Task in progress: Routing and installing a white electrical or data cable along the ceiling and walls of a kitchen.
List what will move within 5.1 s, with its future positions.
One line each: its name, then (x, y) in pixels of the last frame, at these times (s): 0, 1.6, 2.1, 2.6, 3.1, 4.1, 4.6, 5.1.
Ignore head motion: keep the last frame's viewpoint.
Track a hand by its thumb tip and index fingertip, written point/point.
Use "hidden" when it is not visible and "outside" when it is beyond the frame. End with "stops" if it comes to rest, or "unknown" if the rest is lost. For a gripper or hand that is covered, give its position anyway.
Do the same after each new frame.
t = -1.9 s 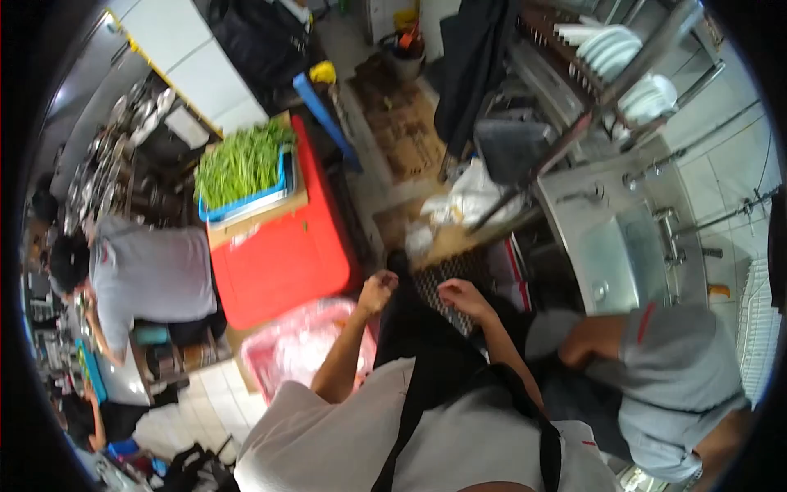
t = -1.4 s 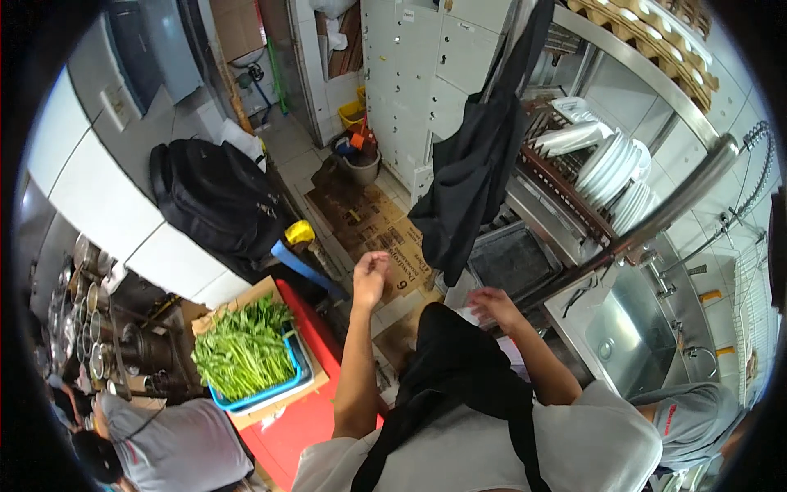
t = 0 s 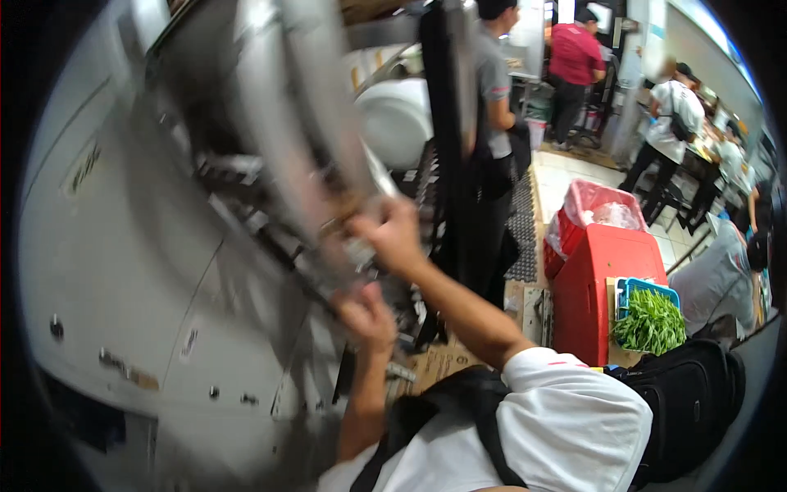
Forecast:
aluminum folding stepladder: (330, 184) (463, 285) (464, 261) (462, 285) (451, 287) (463, 309) stops
blue floor squeegee with black-grip metal pole: hidden (471, 348) (432, 321) (462, 343) (443, 338) (467, 339) (558, 370) (490, 330)
left hand: (373, 283)/(368, 281) (342, 279)/(378, 285) (348, 270)/(373, 287) (354, 265)/(371, 282) (353, 274)/(375, 293) (361, 299)/(362, 299) (503, 365)/(502, 354) (495, 337)/(491, 338)
right hand: (354, 220)/(368, 213) (514, 376)/(523, 356) (425, 286)/(430, 295) (505, 292)/(505, 294) (464, 271)/(465, 278) (528, 302)/(520, 311) unknown

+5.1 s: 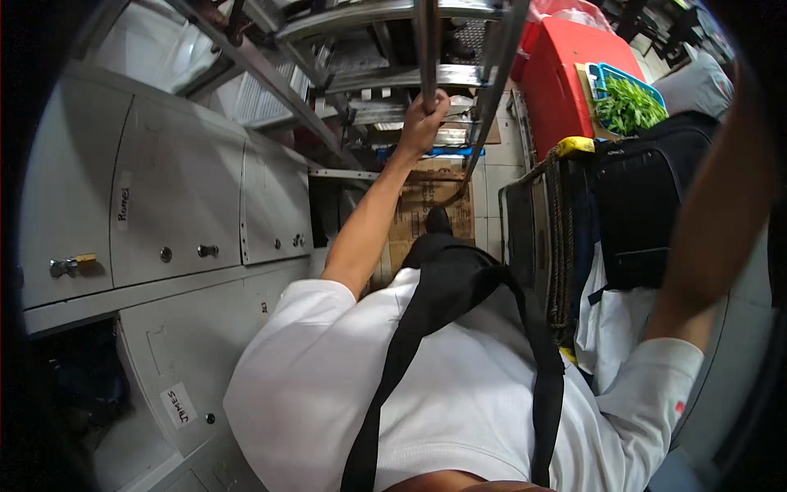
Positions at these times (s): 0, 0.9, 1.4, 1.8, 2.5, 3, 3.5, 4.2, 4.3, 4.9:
blue floor squeegee with black-grip metal pole: (428, 68) (482, 100) (571, 105) (564, 171) (546, 319) (544, 302) stops
red floor squeegee with blue handle: hidden hidden hidden hidden hidden (392, 156) (379, 154) (363, 150) (366, 150) (389, 148)
left hand: (450, 100)/(447, 104) (475, 124)/(471, 115) (456, 130)/(456, 128) (409, 177)/(409, 175) (352, 128)/(361, 132) (380, 147)/(394, 150) (369, 159)/(374, 162) (348, 137)/(346, 142) (353, 138)/(349, 140) (360, 128)/(360, 122)

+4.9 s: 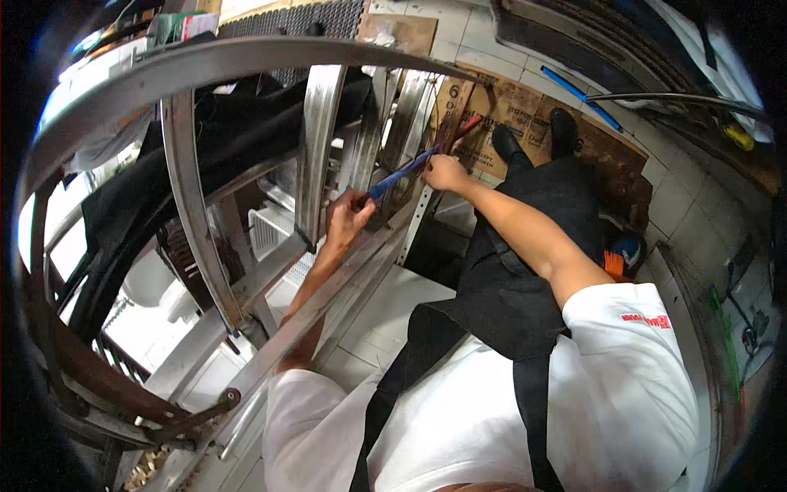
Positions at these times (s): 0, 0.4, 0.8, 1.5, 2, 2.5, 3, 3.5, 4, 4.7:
red floor squeegee with blue handle: (406, 172) (395, 142) (408, 106) (417, 115) (422, 76) (451, 61) (455, 56) (452, 53) (469, 42) (608, 118)
left hand: (371, 201)/(364, 197) (366, 164)/(361, 164) (378, 125)/(374, 126) (372, 138)/(365, 137) (393, 152)/(391, 136) (393, 228)/(401, 215) (382, 223)/(388, 216) (353, 221)/(362, 215) (350, 242)/(354, 230) (350, 250)/(353, 242)
right hand: (426, 173)/(431, 171) (462, 148)/(464, 150) (412, 47)/(412, 49) (428, 95)/(433, 89) (438, 80)/(440, 77) (450, 71)/(445, 66) (457, 61)/(434, 42) (410, 55)/(398, 54) (454, 37)/(453, 25) (635, 106)/(639, 106)

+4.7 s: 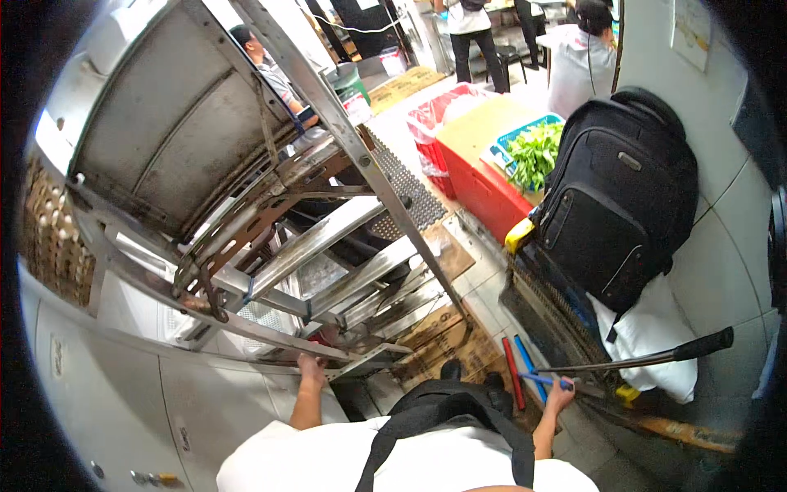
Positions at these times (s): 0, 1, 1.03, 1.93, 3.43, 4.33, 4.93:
aluminum folding stepladder: (314, 234) (299, 239) (301, 241) (358, 131) (329, 58) (367, 25) (385, 23)
left hand: (306, 345)/(311, 344) (237, 308)/(249, 313) (239, 305)/(248, 310) (307, 156)/(278, 153) (347, 39)/(335, 37) (348, 24)/(340, 23) (355, 24)/(351, 24)
right hand: (556, 374)/(560, 375) (368, 199)/(386, 170) (371, 195)/(388, 169) outside (336, 3)/(334, 1) outside outside

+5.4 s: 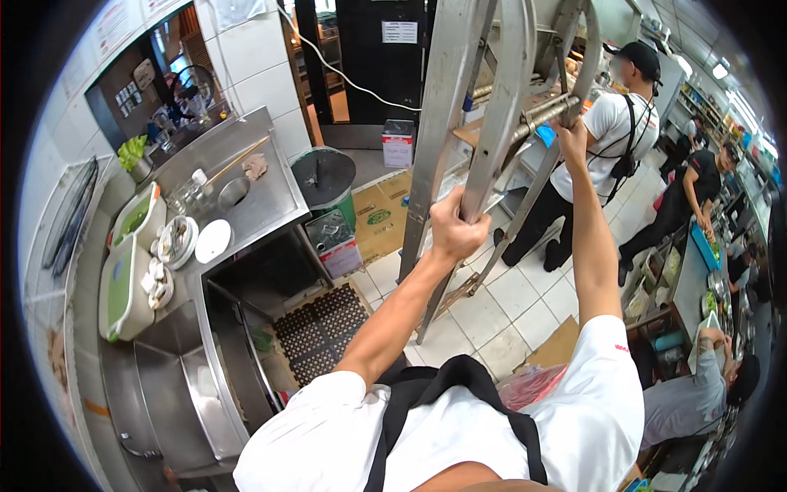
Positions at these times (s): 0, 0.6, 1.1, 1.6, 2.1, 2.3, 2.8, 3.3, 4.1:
aluminum folding stepladder: (498, 148) (513, 141) (502, 178) (517, 137) (538, 156) (531, 174) (522, 138) (512, 112) (504, 110)
left hand: (480, 211)/(471, 206) (458, 219)/(458, 195) (442, 227)/(436, 211) (430, 173)/(424, 163) (429, 194)/(431, 175) (437, 197)/(438, 176) (446, 175)/(444, 160) (427, 135)/(424, 123) (424, 139)/(421, 132)
right hand: (552, 118)/(557, 116) (465, 219)/(495, 188) (452, 220)/(461, 226) (490, 208)/(498, 215) (506, 239)/(511, 248) (515, 242)/(517, 255) (529, 213)/(532, 222) (521, 184)/(523, 190) (508, 171)/(506, 178)

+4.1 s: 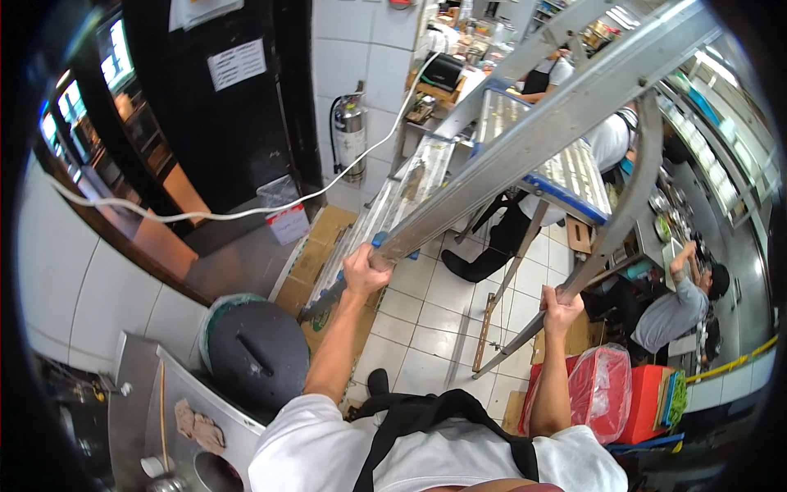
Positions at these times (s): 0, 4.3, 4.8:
aluminum folding stepladder: (504, 184) (475, 129) (475, 129)
left hand: (382, 258)/(374, 253) (393, 144)/(387, 136) outside

